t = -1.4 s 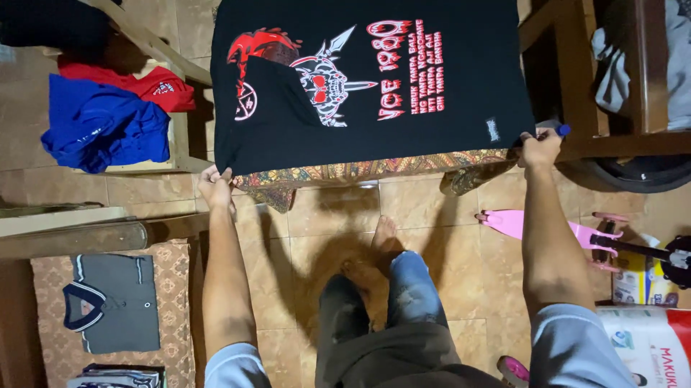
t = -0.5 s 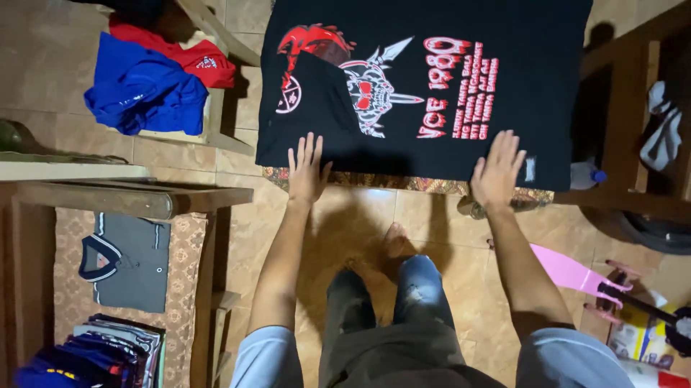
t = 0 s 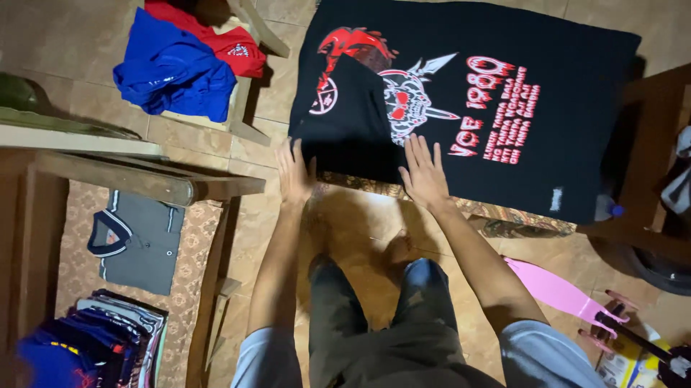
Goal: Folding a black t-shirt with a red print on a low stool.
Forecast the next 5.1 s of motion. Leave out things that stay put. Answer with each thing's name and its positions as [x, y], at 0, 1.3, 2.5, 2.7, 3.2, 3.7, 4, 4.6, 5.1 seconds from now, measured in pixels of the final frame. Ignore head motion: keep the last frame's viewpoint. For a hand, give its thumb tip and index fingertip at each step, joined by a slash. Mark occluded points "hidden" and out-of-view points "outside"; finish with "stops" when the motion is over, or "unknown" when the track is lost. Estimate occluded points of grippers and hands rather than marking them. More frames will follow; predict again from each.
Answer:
black t-shirt with red print: [453, 106] [460, 93] [394, 97] [393, 98] [387, 97] [390, 103] [383, 106] [409, 96] [429, 82]
left hand: [317, 160]/[299, 137] [312, 130]/[305, 123] [384, 149]/[385, 131] [378, 148]/[377, 141] [375, 135]/[373, 132] [399, 158]/[401, 141] [425, 185]/[434, 160] [383, 172]/[387, 141] [299, 108]/[282, 85]
right hand: [402, 168]/[410, 138] [399, 123]/[407, 114] [487, 169]/[496, 143] [500, 169]/[509, 154] [529, 151]/[537, 147] [498, 153]/[513, 134] [446, 166]/[469, 139] [418, 163]/[431, 132] [361, 113]/[375, 104]

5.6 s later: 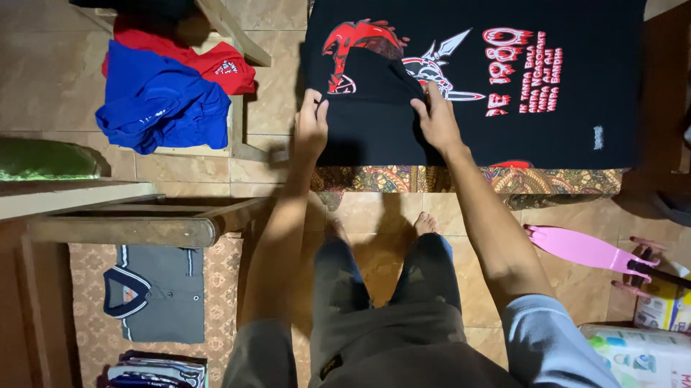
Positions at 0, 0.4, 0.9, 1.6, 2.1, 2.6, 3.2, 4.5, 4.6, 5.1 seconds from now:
black t-shirt with red print: [473, 81] [474, 78] [472, 81] [458, 66] [458, 74] [468, 75] [472, 76] [454, 77] stops
left hand: [325, 100]/[321, 100] [327, 118]/[315, 120] [313, 132]/[305, 136] [293, 141]/[290, 131] [305, 135]/[295, 130] [311, 129]/[303, 127] [404, 159]/[403, 132] [367, 149]/[361, 120] [357, 143]/[344, 114] [378, 159]/[363, 130]
right hand: [412, 102]/[422, 93] [413, 116]/[421, 94] [411, 118]/[423, 105] [414, 103]/[426, 93] [411, 105]/[422, 98] [415, 102]/[424, 88] [485, 134]/[495, 109] [539, 140]/[567, 112] [547, 141]/[575, 113] [541, 149]/[575, 120]

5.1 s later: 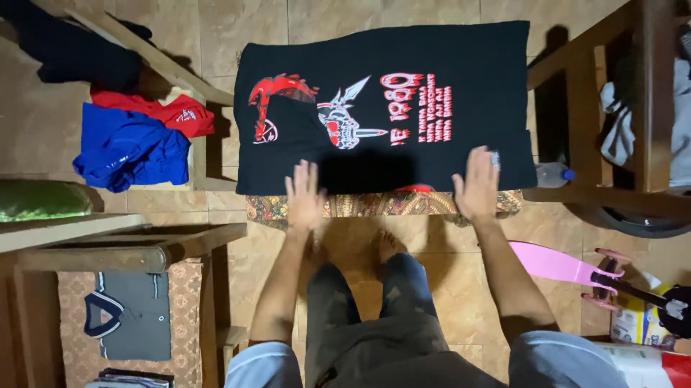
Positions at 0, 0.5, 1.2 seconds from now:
black t-shirt with red print: [384, 112] [399, 123] [399, 123]
left hand: [319, 185]/[303, 161] [332, 186]/[312, 161] [409, 163]/[390, 114]
right hand: [458, 172]/[483, 147] [463, 164]/[488, 141] [420, 159]/[442, 112]

